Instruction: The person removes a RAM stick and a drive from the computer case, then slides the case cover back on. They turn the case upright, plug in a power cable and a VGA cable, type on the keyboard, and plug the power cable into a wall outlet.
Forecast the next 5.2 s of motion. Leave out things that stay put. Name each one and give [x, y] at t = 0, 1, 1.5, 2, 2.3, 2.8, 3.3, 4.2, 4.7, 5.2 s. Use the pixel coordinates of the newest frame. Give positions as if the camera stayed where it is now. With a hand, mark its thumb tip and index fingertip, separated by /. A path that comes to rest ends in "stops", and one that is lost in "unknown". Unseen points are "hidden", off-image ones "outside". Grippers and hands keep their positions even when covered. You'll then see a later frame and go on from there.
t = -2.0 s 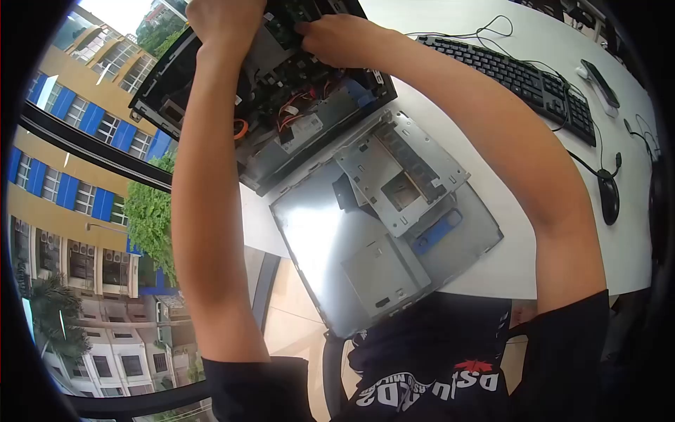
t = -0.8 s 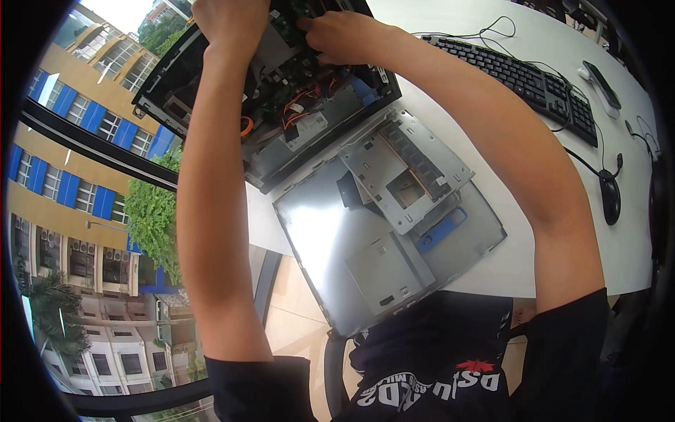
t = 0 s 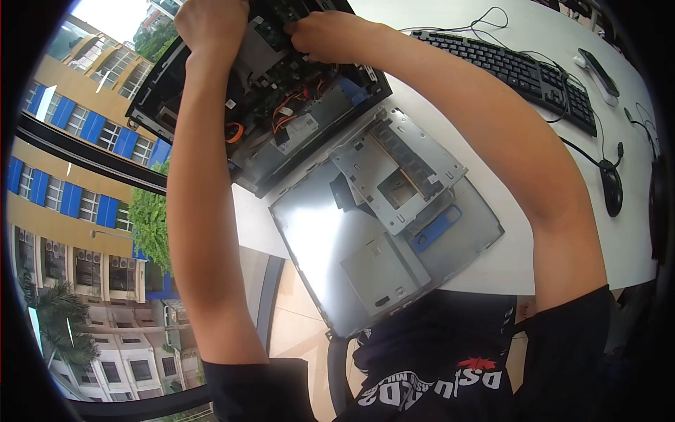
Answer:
left hand: [227, 0]/outside outside outside outside [220, 0]/outside [222, 1]/outside [222, 1]/outside [219, 5]/outside [216, 9]/outside [222, 5]/outside
right hand: [311, 58]/[311, 48] [312, 56]/[305, 46] [314, 55]/[306, 47] [316, 55]/[309, 52] [311, 57]/[302, 47] [331, 121]/[321, 72] [331, 124]/[302, 68] [304, 98]/[290, 58] [282, 32]/[264, 4] [282, 23]/[267, 1]

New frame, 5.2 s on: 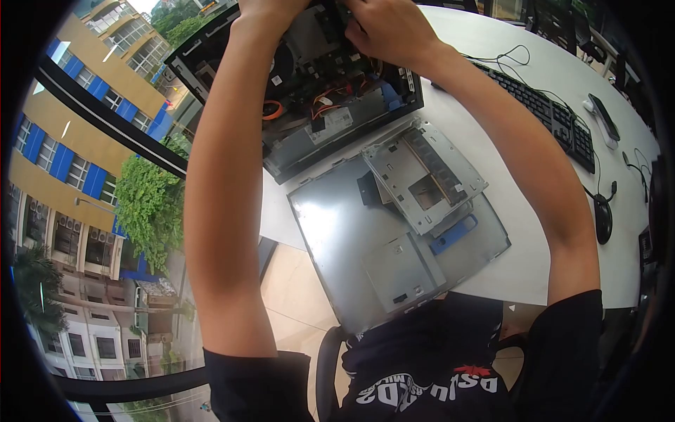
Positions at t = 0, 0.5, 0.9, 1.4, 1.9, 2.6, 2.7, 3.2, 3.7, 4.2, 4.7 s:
right hand: [354, 17]/outside [387, 78]/[375, 67] [364, 113]/[358, 69] [372, 109]/[359, 71] [365, 59]/[362, 53] [367, 81]/[362, 64] [370, 94]/[365, 70] [359, 103]/[353, 65] [362, 111]/[354, 67] [363, 112]/[356, 72] [366, 61]/[360, 53]

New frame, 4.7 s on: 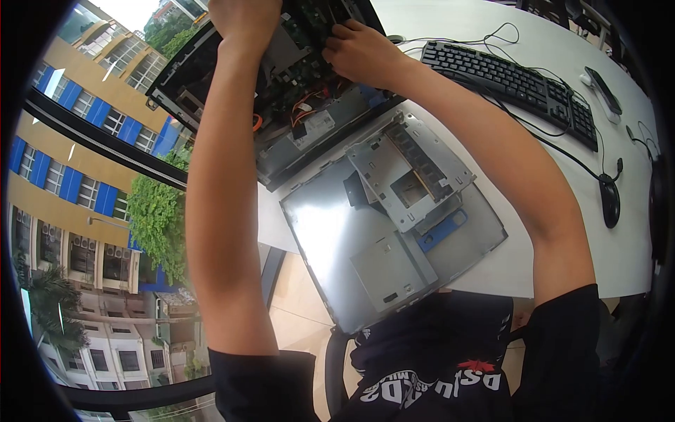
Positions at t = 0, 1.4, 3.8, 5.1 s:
RAM stick: [419, 160] [419, 160] [295, 174] [473, 112]
left hand: outside outside [247, 180]/[285, 174] outside
right hand: [341, 61]/[334, 53] [448, 107]/[438, 89] unknown

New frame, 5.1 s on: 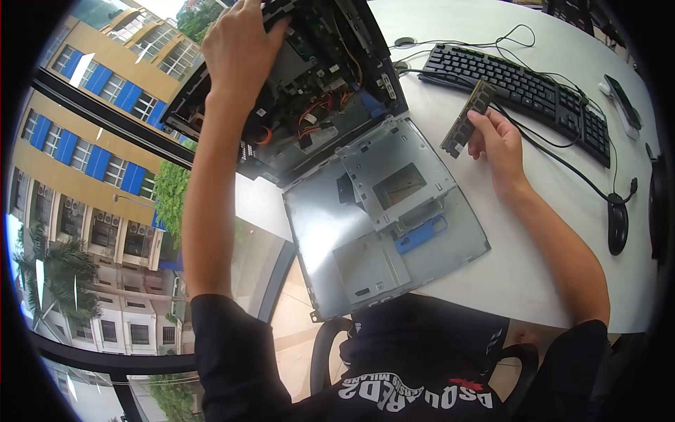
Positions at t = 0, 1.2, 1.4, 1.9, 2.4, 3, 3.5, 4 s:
RAM stick: [468, 118] [463, 122] [462, 122] [461, 123] [465, 119] [391, 76] [348, 71] [324, 56]
left hand: [275, 18]/[262, 1] [357, 99]/[342, 91] [355, 95]/[342, 93] [351, 105]/[346, 90] [240, 39]/[215, 23] [224, 31]/[218, 37] [233, 19]/[226, 41] [232, 18]/[231, 39]
right hand: [473, 112]/[468, 125] [466, 116]/[461, 126] [466, 117]/[461, 127] [465, 118]/[459, 127] [469, 115]/[460, 121] [390, 81]/[393, 82] [336, 78]/[348, 76] [315, 59]/[326, 55]

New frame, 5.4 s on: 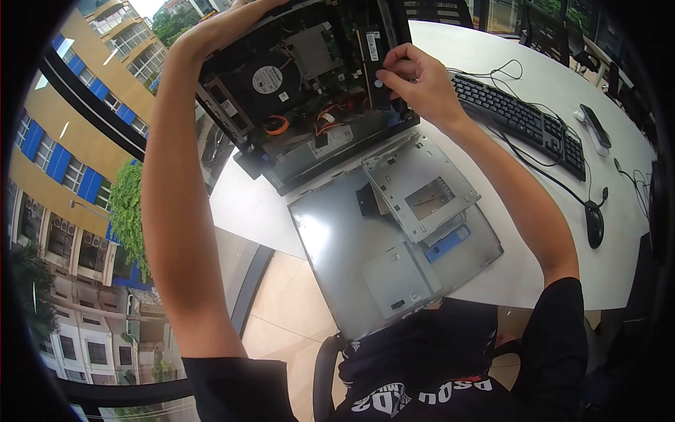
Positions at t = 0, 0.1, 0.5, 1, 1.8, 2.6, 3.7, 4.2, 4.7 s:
RAM stick: [374, 68] [374, 66] [354, 49] [358, 60] [360, 69] [349, 49] stops
left hand: outside/[234, 10] outside/[234, 10] outside/[272, 18] outside/[258, 18] outside/[258, 13] outside/[270, 20] outside/[281, 7] outside/[283, 8] outside/[273, 4]
right hand: [380, 73]/[380, 61] [378, 70]/[382, 54] [359, 53]/[365, 42] [363, 60]/[366, 55] [371, 71]/[370, 54] [351, 35]/[360, 32] stops

